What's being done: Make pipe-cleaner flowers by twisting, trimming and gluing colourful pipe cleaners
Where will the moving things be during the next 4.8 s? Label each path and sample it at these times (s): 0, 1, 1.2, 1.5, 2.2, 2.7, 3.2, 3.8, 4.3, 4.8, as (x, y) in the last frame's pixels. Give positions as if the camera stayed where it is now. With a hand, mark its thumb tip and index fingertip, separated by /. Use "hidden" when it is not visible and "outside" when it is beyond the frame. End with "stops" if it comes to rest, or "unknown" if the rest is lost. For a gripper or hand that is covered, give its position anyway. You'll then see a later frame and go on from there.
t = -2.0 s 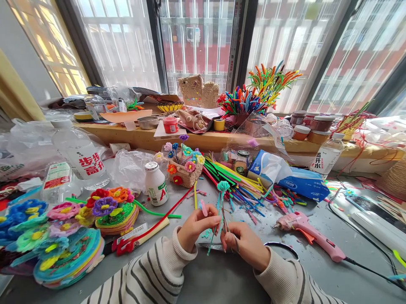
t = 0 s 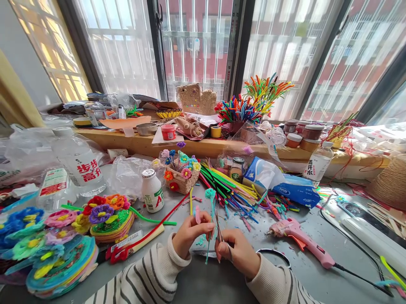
right hand: (220, 246)/(220, 263) (212, 243)/(222, 260) (215, 243)/(221, 261) (218, 245)/(217, 262) (220, 243)/(218, 259) (209, 240)/(225, 254) (219, 242)/(216, 256) (208, 243)/(220, 260) (208, 244)/(217, 261) (219, 238)/(214, 256)

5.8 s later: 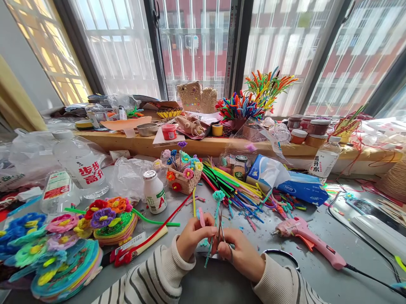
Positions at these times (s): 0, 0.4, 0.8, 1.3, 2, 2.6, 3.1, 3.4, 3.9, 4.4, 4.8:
right hand: (221, 247)/(214, 257) (220, 249)/(214, 260) (217, 252)/(223, 264) (220, 249)/(225, 260) (223, 245)/(227, 258) (220, 237)/(228, 256) (219, 246)/(223, 254) (214, 243)/(233, 250) (219, 251)/(228, 257) (213, 247)/(234, 257) (223, 249)/(218, 265)

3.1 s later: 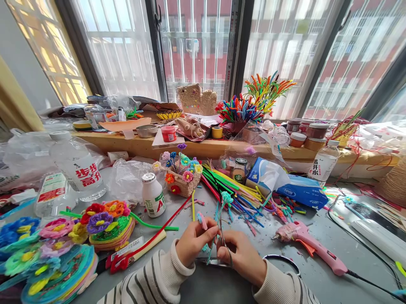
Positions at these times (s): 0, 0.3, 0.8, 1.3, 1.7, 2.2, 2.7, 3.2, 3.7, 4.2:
right hand: (219, 252)/(223, 259) (214, 248)/(233, 256) (219, 256)/(228, 263) (213, 253)/(233, 263) (223, 255)/(218, 272) (216, 254)/(227, 272) (219, 255)/(222, 268) (214, 254)/(235, 265) (224, 254)/(221, 271) (215, 251)/(233, 263)

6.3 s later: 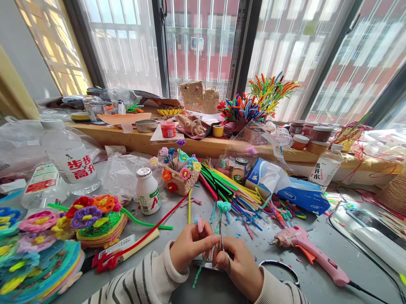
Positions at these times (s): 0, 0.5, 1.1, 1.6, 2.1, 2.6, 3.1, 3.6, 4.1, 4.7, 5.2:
teal pipe-cleaner flower: (217, 227) (213, 224) (216, 226) (214, 224) (214, 223) (215, 224) (218, 218) (215, 219) stops
small metal scissors: (222, 244) (222, 244) (220, 243) (220, 243) (221, 241) (221, 242) (225, 239) (222, 239) (224, 241) (226, 237) (219, 244)
left hand: (221, 239)/(210, 243) (221, 237)/(210, 242) (220, 237)/(211, 243) (219, 234)/(211, 242) (219, 234)/(210, 242) (220, 237)/(211, 244) (217, 231)/(216, 238) (216, 231)/(216, 238) (217, 233)/(214, 236) (215, 229)/(213, 236) (215, 229)/(210, 233)
right hand: (221, 257)/(215, 270) (211, 251)/(229, 266) (214, 255)/(217, 267) (214, 252)/(220, 269) (211, 248)/(227, 265) (209, 250)/(228, 264) (215, 244)/(225, 265) (218, 249)/(218, 265) (214, 247)/(230, 262) (216, 243)/(224, 266) (216, 251)/(218, 273)

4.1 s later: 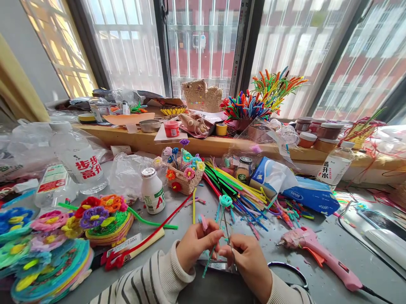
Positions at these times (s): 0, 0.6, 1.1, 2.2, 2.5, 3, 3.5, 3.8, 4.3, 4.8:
right hand: (219, 247)/(236, 262) (222, 243)/(230, 266) (221, 251)/(223, 273) (218, 256)/(227, 276) (216, 256)/(230, 272) (218, 258)/(224, 273) (217, 256)/(229, 272) (218, 256)/(225, 273) (214, 252)/(229, 273) (216, 254)/(222, 269)

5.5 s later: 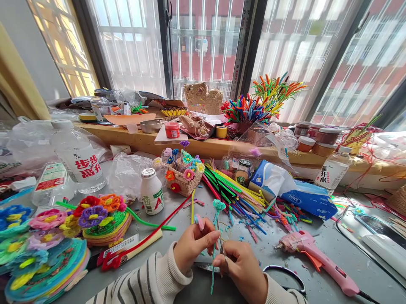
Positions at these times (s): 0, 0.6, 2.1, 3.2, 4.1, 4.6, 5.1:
teal pipe-cleaner flower: (216, 228) (215, 228) (208, 218) (204, 221) (224, 216) (218, 212) (220, 212)
small metal scissors: (222, 248) (222, 250) (224, 250) (214, 258) (221, 248) (221, 251) (221, 253)
left hand: (221, 234)/(213, 239) (220, 233)/(214, 239) (213, 224)/(208, 228) (207, 219)/(201, 226) (220, 234)/(214, 243) (219, 235)/(215, 245) (221, 237)/(215, 248)
right hand: (213, 254)/(226, 275) (213, 255)/(228, 277) (209, 265)/(214, 270) (205, 291)/(218, 286) (220, 267)/(216, 276) (217, 269)/(219, 274) (217, 270)/(219, 276)

